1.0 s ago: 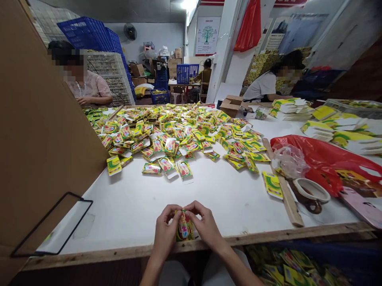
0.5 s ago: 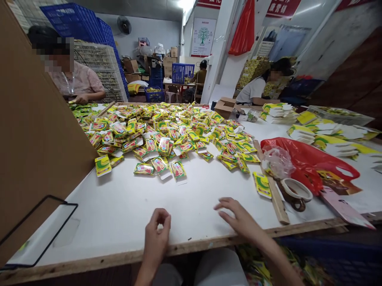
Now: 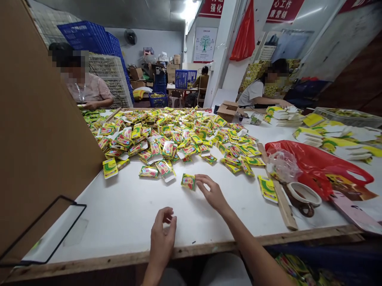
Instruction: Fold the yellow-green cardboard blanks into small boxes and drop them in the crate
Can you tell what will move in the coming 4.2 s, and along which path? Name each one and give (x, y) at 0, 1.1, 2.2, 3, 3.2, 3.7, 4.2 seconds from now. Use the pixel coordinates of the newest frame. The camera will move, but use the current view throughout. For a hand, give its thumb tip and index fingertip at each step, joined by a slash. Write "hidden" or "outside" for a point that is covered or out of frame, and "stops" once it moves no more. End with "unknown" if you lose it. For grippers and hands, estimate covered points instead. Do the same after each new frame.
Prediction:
yellow-green cardboard box: (189, 182) (181, 228) (183, 227) hidden hidden hidden hidden
yellow-green cardboard box: (168, 175) (168, 175) (168, 175) (168, 175) (168, 175) (168, 175) (198, 188)
yellow-green cardboard box: (164, 167) (164, 167) (164, 167) (164, 167) (164, 167) (164, 167) (191, 184)
left hand: (176, 217)/(173, 212) (175, 215)/(177, 210) (181, 217)/(182, 213) (173, 214)/(174, 212) stops
right hand: (196, 182)/(192, 180) (187, 212)/(184, 207) (189, 213)/(187, 215) (172, 183)/(172, 176) (182, 181)/(180, 177) (182, 183)/(178, 180) (205, 180)/(203, 179)

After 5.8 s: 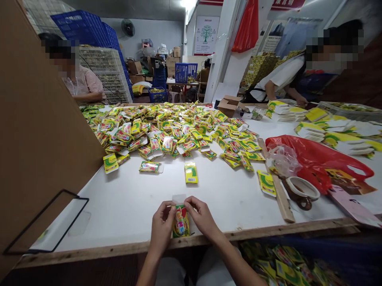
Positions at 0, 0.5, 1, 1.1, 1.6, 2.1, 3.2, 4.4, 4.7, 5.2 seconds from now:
yellow-green cardboard box: (191, 174) (191, 174) (191, 174) (191, 174) (191, 174) (183, 184) (180, 219) (179, 220) (181, 221) (250, 237)
left hand: (177, 209)/(176, 207) (178, 207)/(178, 206) (178, 208)/(180, 208) (178, 210)/(179, 207) (177, 207)/(177, 206) (171, 205)/(164, 195) (178, 212)/(179, 202) (177, 205)/(178, 204) (177, 204)/(180, 206) (174, 208)/(171, 202)
right hand: (186, 204)/(185, 208) (184, 206)/(182, 208) (182, 207)/(181, 209) (184, 208)/(183, 209) (221, 197)/(220, 193) (185, 189)/(185, 185) (187, 208)/(186, 205) (182, 204)/(181, 204) (183, 205)/(183, 207) (233, 209)/(230, 211)

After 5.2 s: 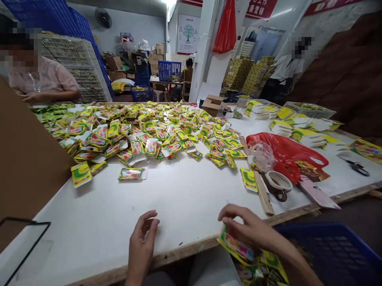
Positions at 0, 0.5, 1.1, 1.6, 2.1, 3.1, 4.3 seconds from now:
yellow-green cardboard box: hidden (206, 157) (179, 211) (174, 230) (168, 236) stops
left hand: (157, 221)/(153, 214) (159, 219)/(157, 215) (164, 224)/(159, 210) (167, 230)/(167, 216) (164, 229)/(165, 222) (163, 222)/(165, 219) (163, 222)/(164, 217)
right hand: (219, 214)/(216, 215) (204, 163)/(207, 156) (180, 203)/(186, 185) (179, 218)/(175, 218) (176, 216)/(173, 220) (171, 216)/(168, 217) (168, 213)/(170, 217)

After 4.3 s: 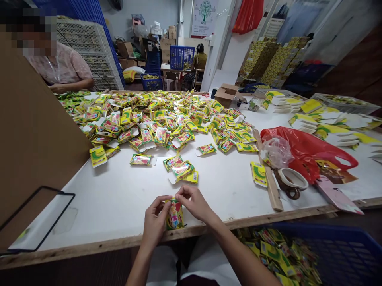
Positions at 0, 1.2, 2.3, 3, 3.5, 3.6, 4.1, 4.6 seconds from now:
clear plastic bag: (276, 152) (276, 152) (286, 151) (280, 121) (265, 126) (272, 123) (316, 129) (307, 152)
left hand: (171, 203)/(172, 200) (171, 205)/(171, 199) (173, 209)/(171, 202) (177, 210)/(175, 204) (177, 211)/(174, 204) (177, 211)/(174, 204) (179, 212)/(176, 205) (180, 212)/(178, 206)
right hand: (176, 196)/(177, 200) (178, 201)/(178, 203) (279, 136)/(277, 131) (327, 64)/(318, 52) (345, 39)/(320, 55) (366, 36)/(334, 53) (348, 93)/(337, 100) (332, 131)/(331, 131)

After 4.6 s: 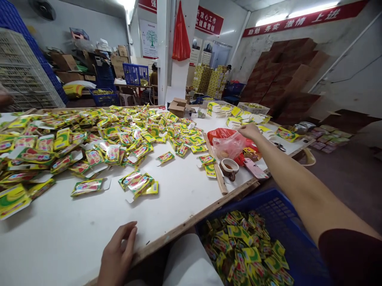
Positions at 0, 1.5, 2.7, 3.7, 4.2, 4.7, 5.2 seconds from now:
yellow-green cardboard box: (140, 184) (136, 234) (136, 235) hidden hidden hidden hidden
yellow-green cardboard box: (150, 188) (150, 188) (150, 188) (135, 225) (144, 232) stops
clear plastic bag: (229, 145) (218, 147) stops
left hand: (138, 231)/(137, 226) (130, 231)/(131, 222) (129, 221)/(132, 219) (120, 224)/(111, 217) (130, 222)/(136, 217) (136, 218)/(140, 216) (137, 221)/(141, 217)
right hand: (239, 129)/(239, 129) (141, 221)/(136, 220) (135, 215)/(136, 220) (132, 214)/(130, 207) (140, 217)/(140, 222) stops

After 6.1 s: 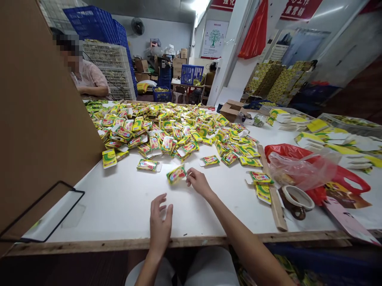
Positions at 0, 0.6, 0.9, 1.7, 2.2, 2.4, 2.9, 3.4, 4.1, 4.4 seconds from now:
yellow-green cardboard box: (176, 175) (182, 217) (180, 219) (180, 222) hidden hidden hidden hidden hidden hidden
yellow-green cardboard box: (210, 160) (210, 160) (210, 160) (210, 160) (210, 160) (210, 160) (194, 194) (182, 219) stops
left hand: (171, 204)/(167, 196) (179, 208)/(177, 200) (176, 207)/(174, 201) (179, 208)/(180, 206) (180, 209)/(180, 206) (179, 210)/(180, 208) (182, 209)/(179, 199) (178, 212)/(175, 203) (178, 207)/(180, 202) (179, 206)/(176, 201)
right hand: (190, 178)/(187, 177) (188, 208)/(187, 201) (186, 203)/(184, 201) (183, 208)/(181, 208) (237, 205)/(232, 198) (213, 170)/(210, 164) (191, 200)/(194, 190) (188, 214)/(192, 203) (186, 205)/(186, 208) (188, 205)/(187, 199)

